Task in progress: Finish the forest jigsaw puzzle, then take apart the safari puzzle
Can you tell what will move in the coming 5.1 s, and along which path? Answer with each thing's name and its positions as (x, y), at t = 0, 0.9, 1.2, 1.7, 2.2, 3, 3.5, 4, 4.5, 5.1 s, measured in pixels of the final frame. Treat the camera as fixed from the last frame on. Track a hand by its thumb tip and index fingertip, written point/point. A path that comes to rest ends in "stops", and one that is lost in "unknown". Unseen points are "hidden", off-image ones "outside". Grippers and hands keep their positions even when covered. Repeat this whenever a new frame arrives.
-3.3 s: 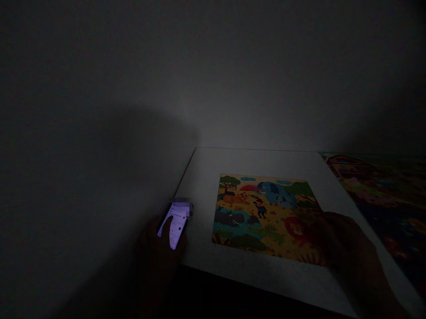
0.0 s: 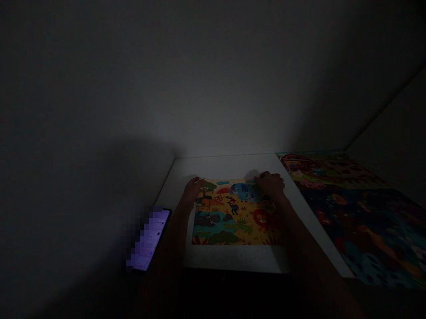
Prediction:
green treetop corner puzzle piece: hidden hidden hidden (268, 181) (269, 179) (258, 175) (258, 174) (257, 172) (253, 172) (247, 179)
tree and giraffe puzzle pieces: hidden hidden hidden (206, 185) (205, 184) (199, 184) (201, 184) (196, 181) (193, 176) (194, 175)
left hand: (204, 179)/(203, 179) (204, 177)/(203, 180) (202, 176)/(201, 180) (199, 178)/(200, 179) (197, 179)/(198, 182) (193, 179)/(195, 185) (202, 182)/(194, 174) (211, 190)/(208, 181) (214, 180)/(213, 173) (243, 197)/(241, 189)
right hand: (256, 177)/(261, 177) (265, 166)/(265, 173) (264, 173)/(266, 174) (266, 176)/(266, 176) (267, 173)/(267, 174) (259, 181)/(260, 166) (258, 178)/(260, 167) (256, 175)/(260, 165) (254, 178)/(259, 161) (250, 172)/(250, 169)

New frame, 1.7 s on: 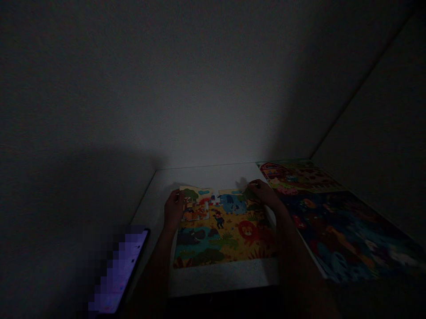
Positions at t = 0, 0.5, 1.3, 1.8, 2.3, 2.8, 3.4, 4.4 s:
green treetop corner puzzle piece: (250, 191) (251, 188) (241, 185) (241, 184) (240, 182) (237, 182) (231, 189) (234, 181)
tree and giraffe puzzle pieces: (190, 198) (188, 198) (182, 199) (185, 198) (179, 195) (176, 190) stops
left hand: (183, 191)/(184, 192) (180, 192)/(182, 195) (176, 192)/(177, 199) (186, 195)/(177, 187) (196, 203)/(192, 193) (198, 192)/(197, 184) (228, 208)/(226, 200) (203, 192)/(202, 198)
right hand: (248, 185)/(249, 185) (249, 182)/(249, 183) (242, 190)/(242, 175) (241, 187)/(243, 176) (240, 185)/(243, 175) (237, 188)/(241, 171) (233, 183)/(233, 179) (233, 191)/(234, 175)

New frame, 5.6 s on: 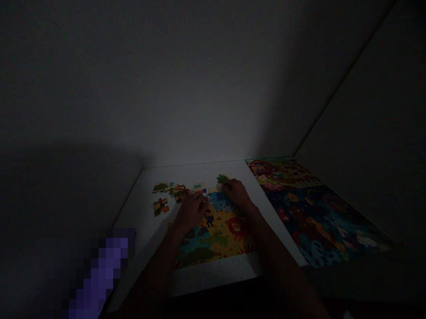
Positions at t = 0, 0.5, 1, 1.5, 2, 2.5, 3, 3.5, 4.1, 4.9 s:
safari jigsaw puzzle: (213, 229) (212, 230) (213, 229) (213, 230) (213, 232) (214, 232) (213, 231) (213, 233) (213, 232) (215, 239)
blue and cream edge puzzle piece: hidden (215, 188) (221, 187) (226, 184) (227, 184) (225, 183) (229, 183) (233, 182) hidden hidden
left hand: (206, 202)/(209, 203) (207, 202)/(209, 200) (207, 200)/(209, 197) (205, 199)/(208, 198) (209, 202)/(209, 198) (212, 205)/(213, 198) (212, 203)/(213, 197) (213, 204)/(214, 198) (212, 203)/(214, 198) (188, 191)/(192, 185)
right hand: (223, 187)/(222, 186) (219, 187)/(221, 183) (222, 186)/(224, 183) (223, 185)/(223, 182) (224, 188)/(221, 184) (224, 188)/(223, 182) (227, 184)/(225, 180) (233, 184)/(231, 178) (217, 199)/(220, 202) (216, 201)/(218, 203)

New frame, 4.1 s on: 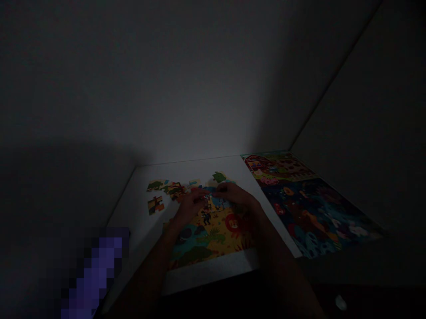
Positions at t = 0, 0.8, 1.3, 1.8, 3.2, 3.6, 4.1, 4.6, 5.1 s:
safari jigsaw puzzle: (210, 229) (211, 235) (211, 235) (211, 235) (211, 235) (211, 235) (213, 236) (212, 236) (211, 240)
blue elephant puzzle piece: hidden (209, 189) (210, 193) (205, 191) (184, 190) stops
blue and green puzzle pieces: hidden hidden hidden (226, 201) (230, 188) stops
left hand: (208, 199)/(210, 195) (183, 188)/(187, 182) (211, 201)/(208, 207) (200, 193)/(201, 193) (180, 225)/(183, 215) (180, 228)/(183, 221) (183, 227)/(180, 220) (180, 228)/(181, 219) (170, 227)/(175, 222)
right hand: (213, 195)/(216, 198) (212, 197)/(214, 199) (217, 201)/(215, 198) (224, 197)/(217, 196) (233, 180)/(227, 178) (247, 189)/(245, 185) (247, 213)/(252, 210) (248, 214)/(254, 211) (253, 213)/(255, 210)

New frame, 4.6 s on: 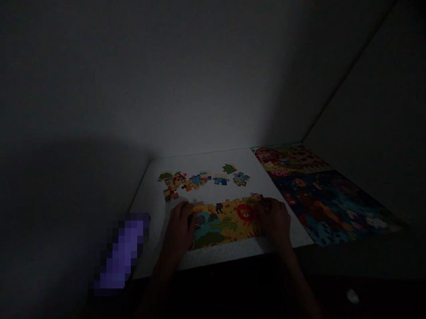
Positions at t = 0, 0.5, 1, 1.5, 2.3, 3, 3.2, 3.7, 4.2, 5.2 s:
safari jigsaw puzzle: (224, 222) (223, 224) (221, 226) (219, 226) (220, 226) (221, 225) (221, 225) (220, 227) (219, 227) (217, 235)
yellow and teal puzzle piece: hidden (182, 216) (174, 217) (171, 213) (182, 201) (182, 196) stops
teal and green corner puzzle piece: hidden hidden hidden hidden hidden hidden hidden (179, 244) (183, 239) (176, 257)
left hand: (193, 214)/(194, 206) (184, 212)/(189, 208) (181, 211)/(182, 209) (180, 210)/(177, 205) (178, 194)/(182, 189) (181, 216)/(186, 209) (183, 249)/(185, 235) (189, 255)/(190, 239) (184, 255)/(190, 239) (177, 270)/(189, 256)
right hand: (257, 203)/(264, 200) (263, 202)/(265, 200) (268, 201)/(268, 200) (268, 200)/(269, 199) (266, 200)/(266, 201) (262, 203)/(260, 204) (260, 207)/(260, 208) (265, 220)/(265, 213) (269, 214)/(268, 210) (260, 209)/(261, 201)

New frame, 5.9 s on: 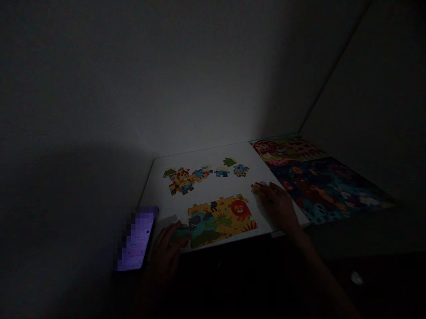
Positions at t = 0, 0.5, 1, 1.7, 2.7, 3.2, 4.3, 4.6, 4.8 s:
safari jigsaw puzzle: (218, 221) (218, 221) (218, 221) (218, 221) (224, 217) (225, 216) (234, 214) stops
teal and green corner puzzle piece: (181, 233) (193, 208) (218, 177) (216, 173) stops
left hand: (175, 247)/(188, 236) (190, 218)/(199, 210) (218, 182)/(222, 175) (202, 229)/(206, 215) (201, 239)/(202, 222) (197, 240)/(202, 229) (191, 231)/(195, 225) (193, 223)/(195, 220) (194, 222)/(197, 221)
right hand: (263, 195)/(260, 186) (253, 221)/(250, 212) (251, 225)/(248, 212) (256, 219)/(249, 210) (248, 235)/(246, 214) (222, 235)/(218, 221) stops

